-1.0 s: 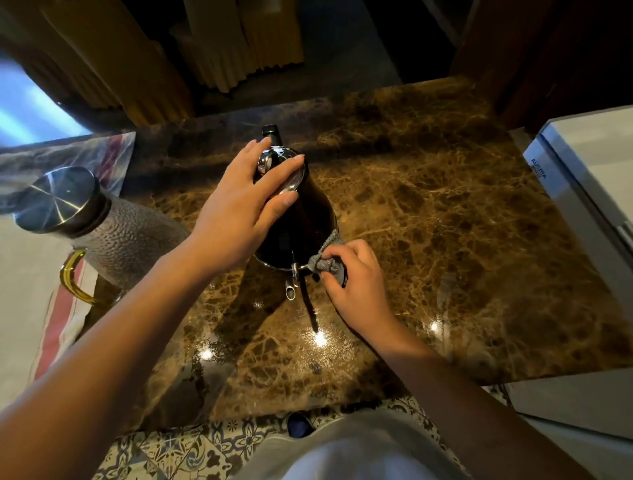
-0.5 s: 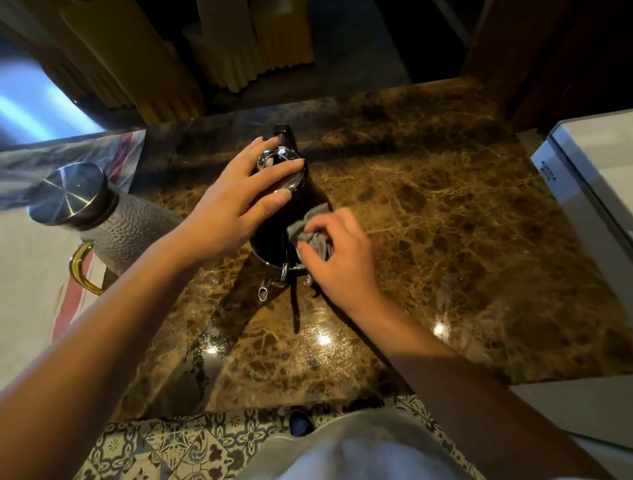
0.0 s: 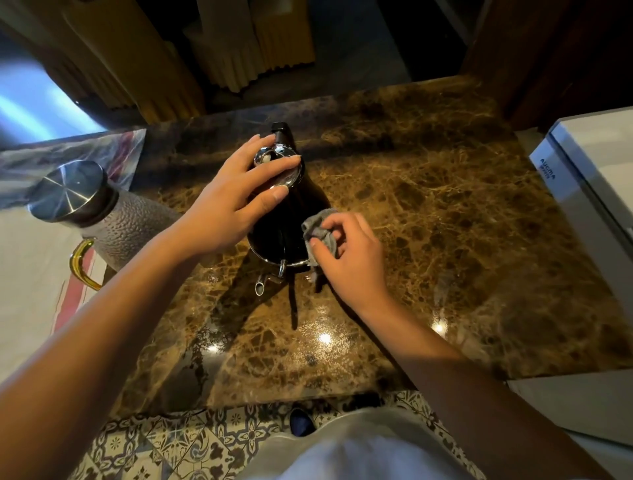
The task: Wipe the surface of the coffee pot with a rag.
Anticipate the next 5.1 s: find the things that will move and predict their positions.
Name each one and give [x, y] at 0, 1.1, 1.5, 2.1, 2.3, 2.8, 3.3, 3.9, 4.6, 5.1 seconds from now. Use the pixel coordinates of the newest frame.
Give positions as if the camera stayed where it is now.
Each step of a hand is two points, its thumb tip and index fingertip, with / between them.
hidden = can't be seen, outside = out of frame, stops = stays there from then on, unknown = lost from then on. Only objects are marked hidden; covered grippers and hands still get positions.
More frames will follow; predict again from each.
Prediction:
black gooseneck coffee pot: [284, 211] [298, 216] [299, 215] [292, 216] [290, 219] [273, 221] [253, 228] [261, 227] stops
small gray rag: [319, 235] [341, 190] [322, 181] [340, 160] [335, 182] [350, 261] [284, 315] [307, 270] [483, 222] [517, 165]
left hand: [281, 190]/[297, 158] [295, 191]/[298, 146] [302, 194]/[280, 147] [267, 179]/[253, 160] [260, 176]/[257, 163] [258, 167]/[258, 163] [241, 192]/[241, 157] [281, 236]/[285, 219] [487, 192]/[474, 154] [479, 149]/[505, 150]
right hand: [318, 241]/[327, 228] [338, 181]/[340, 173] [327, 188]/[321, 176] [332, 137]/[318, 126] [316, 161]/[300, 151] [328, 235]/[327, 213] [251, 272]/[254, 256] [308, 195]/[302, 190] [483, 151]/[477, 170] [555, 63]/[534, 109]

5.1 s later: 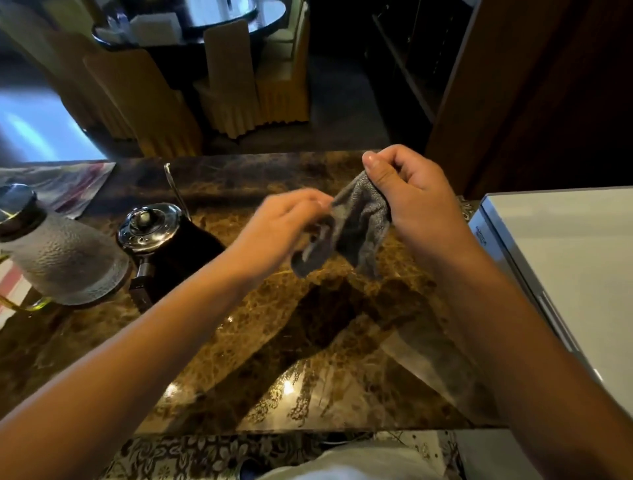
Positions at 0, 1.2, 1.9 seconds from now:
small gray rag: [351, 226] [381, 254] [374, 253]
left hand: [328, 210]/[344, 213] [347, 209]/[351, 211] [358, 244]/[349, 218]
right hand: [367, 154]/[370, 184] [415, 223]/[413, 219] [378, 243]/[386, 216]

